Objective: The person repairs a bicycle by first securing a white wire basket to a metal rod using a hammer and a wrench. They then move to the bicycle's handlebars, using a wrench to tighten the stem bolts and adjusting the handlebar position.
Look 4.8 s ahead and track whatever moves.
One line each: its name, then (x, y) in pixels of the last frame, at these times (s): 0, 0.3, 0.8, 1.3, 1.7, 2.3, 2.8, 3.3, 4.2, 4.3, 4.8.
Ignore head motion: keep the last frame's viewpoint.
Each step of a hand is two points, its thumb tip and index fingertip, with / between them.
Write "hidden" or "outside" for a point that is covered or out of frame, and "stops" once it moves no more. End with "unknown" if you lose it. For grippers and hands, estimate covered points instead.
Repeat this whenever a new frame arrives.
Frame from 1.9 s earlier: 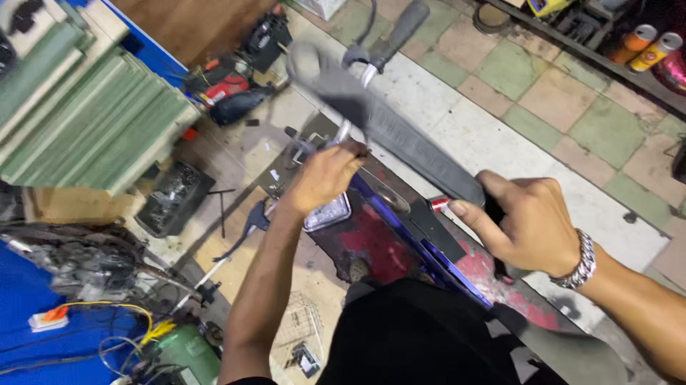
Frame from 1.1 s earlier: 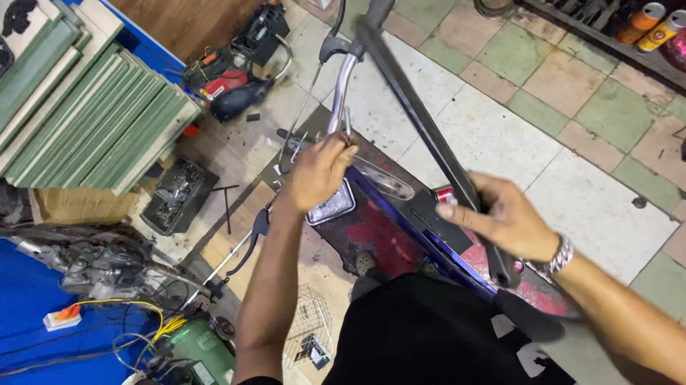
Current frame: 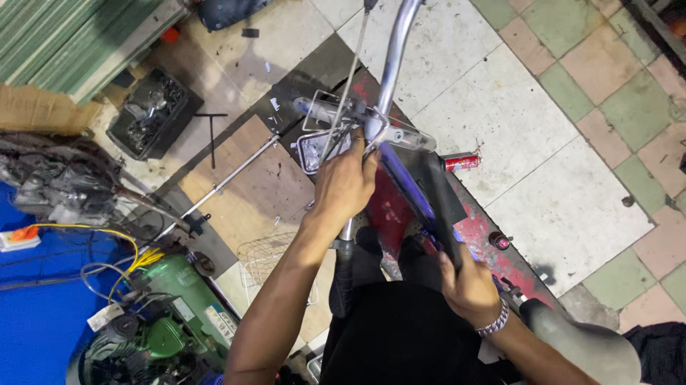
large black adjustable wrench: (443, 214) (452, 205) (456, 207) (416, 194) (431, 193) (433, 249) (439, 292) (396, 306) (326, 233) (325, 232) (326, 239)
small metal hex key: (377, 133) (378, 137) (375, 133) (370, 137) (369, 139) (400, 169) (277, 306) (318, 366) (320, 254) (320, 248) (281, 257)
chrome bicycle handlebar with black grips: (376, 124) (376, 126) (370, 129) (367, 130) (366, 134) (336, 169) stops
left hand: (375, 156)/(356, 130) (378, 154)/(358, 129) (374, 156)/(353, 132) (369, 158)/(348, 134) (370, 160)/(348, 133) (393, 195)/(390, 176) (286, 328)/(286, 317) (308, 331)/(314, 329) (335, 253)/(330, 255) (333, 251)/(331, 253) (320, 270)/(321, 267)
right hand: (440, 254)/(447, 246) (448, 260)/(453, 247) (440, 244)/(447, 240) (425, 239)/(432, 232) (428, 237)/(434, 239) (427, 292)/(431, 287) (435, 309)/(436, 313) (400, 321)/(404, 330) (334, 251)/(335, 239) (333, 250)/(335, 237) (344, 274)/(351, 268)

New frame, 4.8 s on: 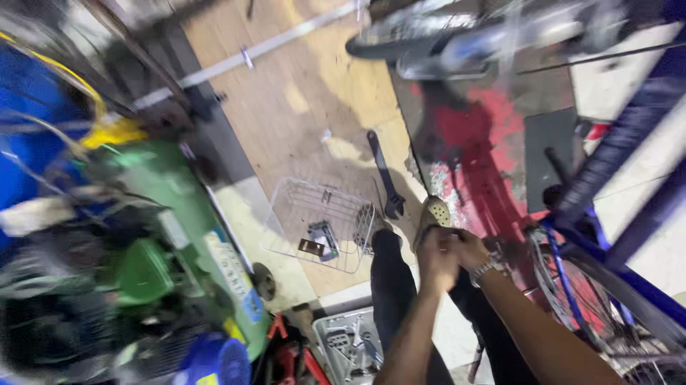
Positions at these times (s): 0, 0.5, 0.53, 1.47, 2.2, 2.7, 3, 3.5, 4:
blue bicycle: (611, 225) (611, 225) (611, 225) (616, 228) outside outside outside outside outside
left hand: (454, 239)/(451, 234) outside outside unknown
right hand: (445, 244)/(451, 237) outside outside outside outside outside outside outside outside

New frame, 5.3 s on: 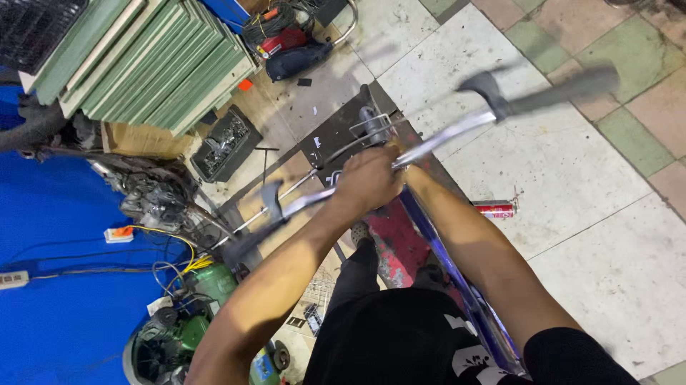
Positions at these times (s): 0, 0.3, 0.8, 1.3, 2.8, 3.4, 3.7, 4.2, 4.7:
chrome bicycle handlebar with black grips: (384, 169) (378, 172) (375, 177) (379, 178) (374, 183) (378, 182) (379, 188) (392, 180) (380, 185)
blue bicycle: (442, 257) (444, 263) (446, 264) (446, 264) (446, 231) (481, 251) (494, 274) (505, 270) (465, 226)
left hand: (400, 171)/(399, 159) (396, 178)/(393, 166) (393, 181)/(396, 163) (392, 187)/(395, 170) (395, 187)/(390, 178) (402, 188)/(395, 177) (397, 183)/(391, 180) (412, 190)/(411, 172) (404, 189)/(404, 173)
right hand: (374, 140)/(374, 139) (365, 153)/(367, 150) (358, 160)/(361, 156) (357, 162)/(361, 159) (350, 176)/(355, 172) (352, 181)/(357, 178) (350, 181)/(356, 179) (358, 176)/(363, 175) (359, 178)/(361, 179)

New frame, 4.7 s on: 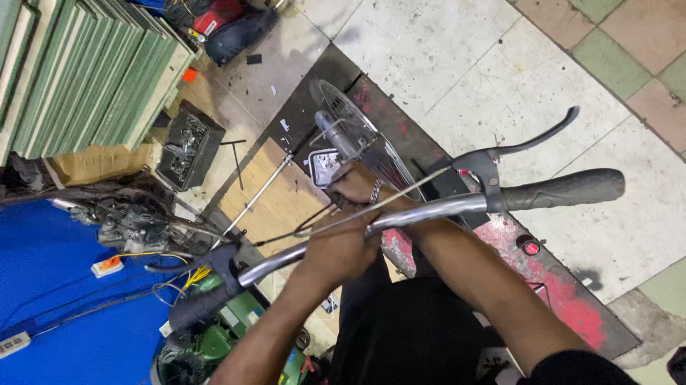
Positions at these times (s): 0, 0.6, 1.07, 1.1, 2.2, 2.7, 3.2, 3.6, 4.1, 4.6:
chrome bicycle handlebar with black grips: (354, 230) (355, 230) (348, 235) (345, 237) (351, 246) (348, 233) (351, 240) (350, 244) (338, 250) (331, 260)
blue bicycle: (450, 219) (445, 221) (482, 254) (483, 255) (493, 257) (493, 256) (496, 261) (490, 264) (481, 263) (408, 255)
left hand: (380, 232)/(377, 210) (381, 226)/(371, 214) (372, 232)/(366, 218) (370, 232)/(365, 220) (369, 244)/(371, 226) (376, 232)/(371, 214) (374, 237)/(374, 219) (374, 245)/(372, 226) (363, 250)/(359, 229) (349, 267)/(345, 240)
right hand: (333, 189)/(335, 187) (335, 195)/(333, 189) (328, 194)/(328, 189) (328, 194)/(328, 189) (327, 199)/(333, 198) (328, 184)/(333, 180) (332, 186)/(337, 186) (326, 191)/(333, 186) (322, 194)/(321, 187) (353, 171)/(348, 159)

